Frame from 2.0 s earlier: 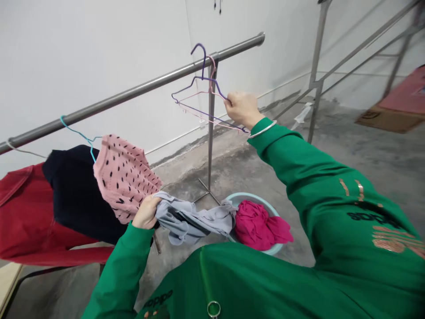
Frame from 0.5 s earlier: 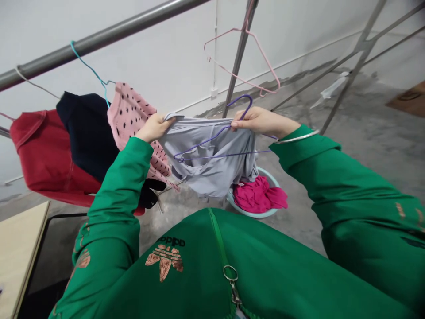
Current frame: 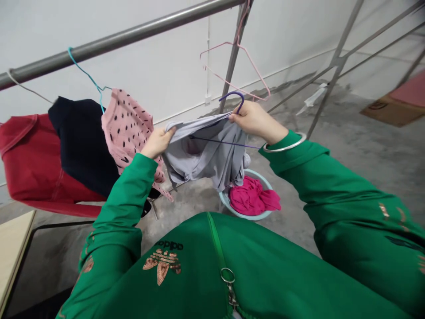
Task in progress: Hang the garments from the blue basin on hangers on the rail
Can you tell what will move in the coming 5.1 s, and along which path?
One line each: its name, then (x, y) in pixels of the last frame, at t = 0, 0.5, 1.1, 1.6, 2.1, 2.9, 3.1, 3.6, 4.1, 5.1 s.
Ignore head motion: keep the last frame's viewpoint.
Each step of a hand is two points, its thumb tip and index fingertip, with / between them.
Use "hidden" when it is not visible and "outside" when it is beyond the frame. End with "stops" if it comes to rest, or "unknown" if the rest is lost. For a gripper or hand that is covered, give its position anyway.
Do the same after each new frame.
light grey shirt: (207, 151) (216, 159) (184, 160) (189, 155) (184, 148) (196, 147) (198, 146) (199, 147) (203, 155) (191, 178)
purple hanger: (222, 129) (221, 131) (212, 127) (172, 136) (165, 130) (170, 125) (173, 126) (174, 128) (186, 139) (191, 185)
left hand: (180, 132)/(175, 140) (204, 132)/(204, 125) (188, 113)/(183, 115) (148, 125)/(150, 128) (143, 123)/(141, 118) (149, 126)/(153, 119) (153, 127)/(159, 121) (157, 128)/(163, 123) (172, 144)/(178, 136) (174, 133)/(177, 131)
right hand: (225, 119)/(231, 122) (192, 119)/(199, 120) (205, 163)/(204, 161) (222, 134)/(225, 132) (225, 117)/(226, 108) (229, 127)/(232, 120) (234, 121)/(233, 116) (241, 116)/(236, 114) (226, 130)/(224, 133) (221, 155)/(224, 158)

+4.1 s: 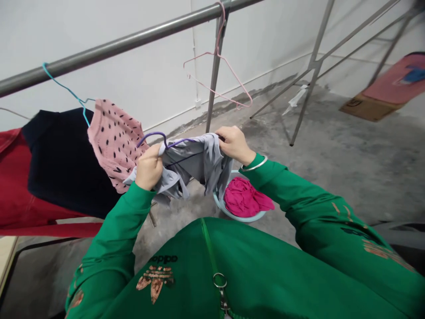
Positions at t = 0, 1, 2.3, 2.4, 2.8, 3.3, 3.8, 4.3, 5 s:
light grey shirt: (193, 164) (183, 186) (193, 192) (193, 190) (199, 167) (204, 150) (207, 150) (199, 153) (206, 148)
purple hanger: (174, 149) (183, 193) (193, 181) (193, 177) (203, 143) (207, 115) (210, 115) (206, 113) (206, 113)
left hand: (160, 155)/(166, 147) (164, 142)/(167, 139) unknown
right hand: (214, 137)/(212, 140) (211, 162)/(214, 165) (221, 163)/(221, 166) (226, 160)/(226, 162) (237, 142)/(238, 144) (243, 126)/(245, 133) (250, 119)/(243, 123) (249, 120)/(244, 128) (254, 126)/(245, 127)

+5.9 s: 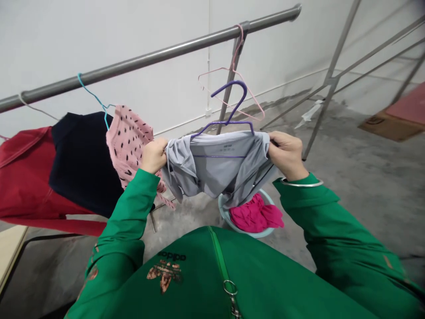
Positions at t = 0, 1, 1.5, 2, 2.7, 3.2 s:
light grey shirt: (216, 165) (212, 163) (216, 161) (177, 144) (175, 152) (165, 132)
purple hanger: (222, 133) (208, 124) (200, 101) (153, 95) (153, 100) (150, 87)
magenta shirt: (255, 215) (255, 215) (255, 215) (255, 215) (255, 215) (255, 206)
left hand: (166, 149)/(170, 149) (149, 136)/(150, 142) (165, 158)/(161, 144) (166, 191)/(169, 185) (182, 202)/(185, 200) (209, 230)/(210, 231)
right hand: (261, 141)/(255, 143) (274, 154)/(278, 159) (255, 138)/(256, 142) (178, 124)/(187, 135) (178, 149)/(182, 142) (248, 210)/(249, 209)

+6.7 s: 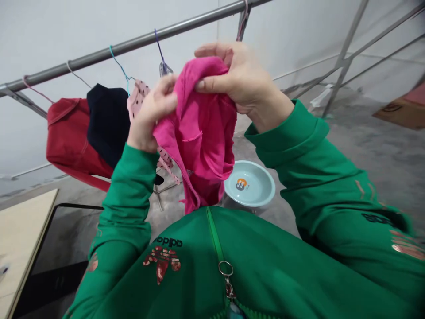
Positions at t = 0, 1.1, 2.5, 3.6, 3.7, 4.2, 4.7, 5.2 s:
magenta shirt: (199, 128) (189, 171) (175, 153) (176, 164) (168, 163) (170, 153) (165, 166) (136, 175)
pink hanger: (243, 22) (243, 22) (198, 144) (195, 142) (195, 142) (183, 142) (174, 136) (172, 137)
left hand: (192, 92)/(189, 86) (163, 169)/(164, 171) (178, 137)/(180, 142) (146, 168)/(145, 170) (147, 169)/(144, 171) (165, 156)/(164, 162) (139, 152)/(131, 162) (127, 152)/(118, 163)
right hand: (192, 95)/(191, 61) (223, 97)/(222, 82) (211, 152)/(210, 155) unknown

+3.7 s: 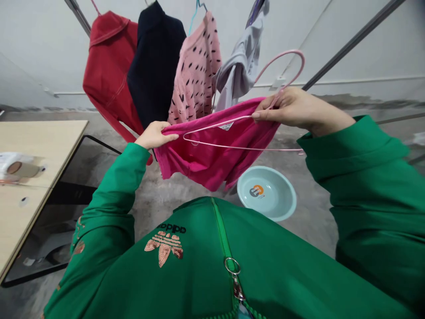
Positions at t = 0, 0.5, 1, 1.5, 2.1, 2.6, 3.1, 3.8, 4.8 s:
magenta shirt: (216, 146) (219, 138) (196, 151) (160, 146) (179, 142) (190, 147) (187, 144) (217, 138) (212, 137)
pink hanger: (256, 128) (243, 125) (233, 112) (231, 112) (176, 117) (197, 121) (196, 114) (228, 107) (226, 102)
left hand: (176, 136)/(172, 137) (205, 131)/(199, 136) (182, 116)/(168, 124) (172, 111)/(156, 121) (125, 123)/(117, 127) (157, 124)/(153, 130) (152, 120)/(145, 130) (155, 126)/(153, 132) (150, 104)/(151, 112)
right hand: (249, 120)/(256, 123) (232, 120)/(239, 126) (271, 113)/(251, 118) (188, 167)/(182, 148) (224, 119)/(228, 118) (230, 135)/(230, 134) (243, 127)/(237, 120) (277, 111)/(268, 112) (268, 113)/(262, 120)

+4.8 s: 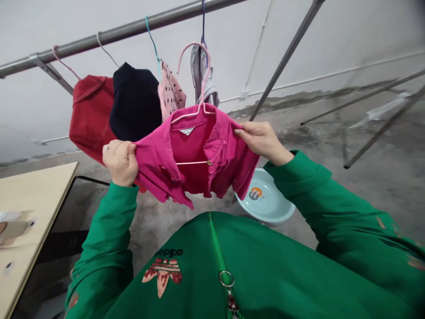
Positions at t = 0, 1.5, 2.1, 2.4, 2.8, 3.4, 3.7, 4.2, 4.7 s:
magenta shirt: (196, 158) hidden (259, 92) (258, 74) (262, 88) (249, 91) (244, 93) stops
pink hanger: (198, 128) hidden outside (267, 11) (265, 21) (261, 34) (259, 40) stops
left hand: (133, 144)/(136, 149) (220, 117)/(217, 115) (208, 121)/(209, 116) (204, 129)/(209, 117) (206, 146)/(210, 137) (205, 172)/(209, 166) (202, 197)/(204, 193) (201, 208)/(201, 212) (160, 188)/(163, 190)

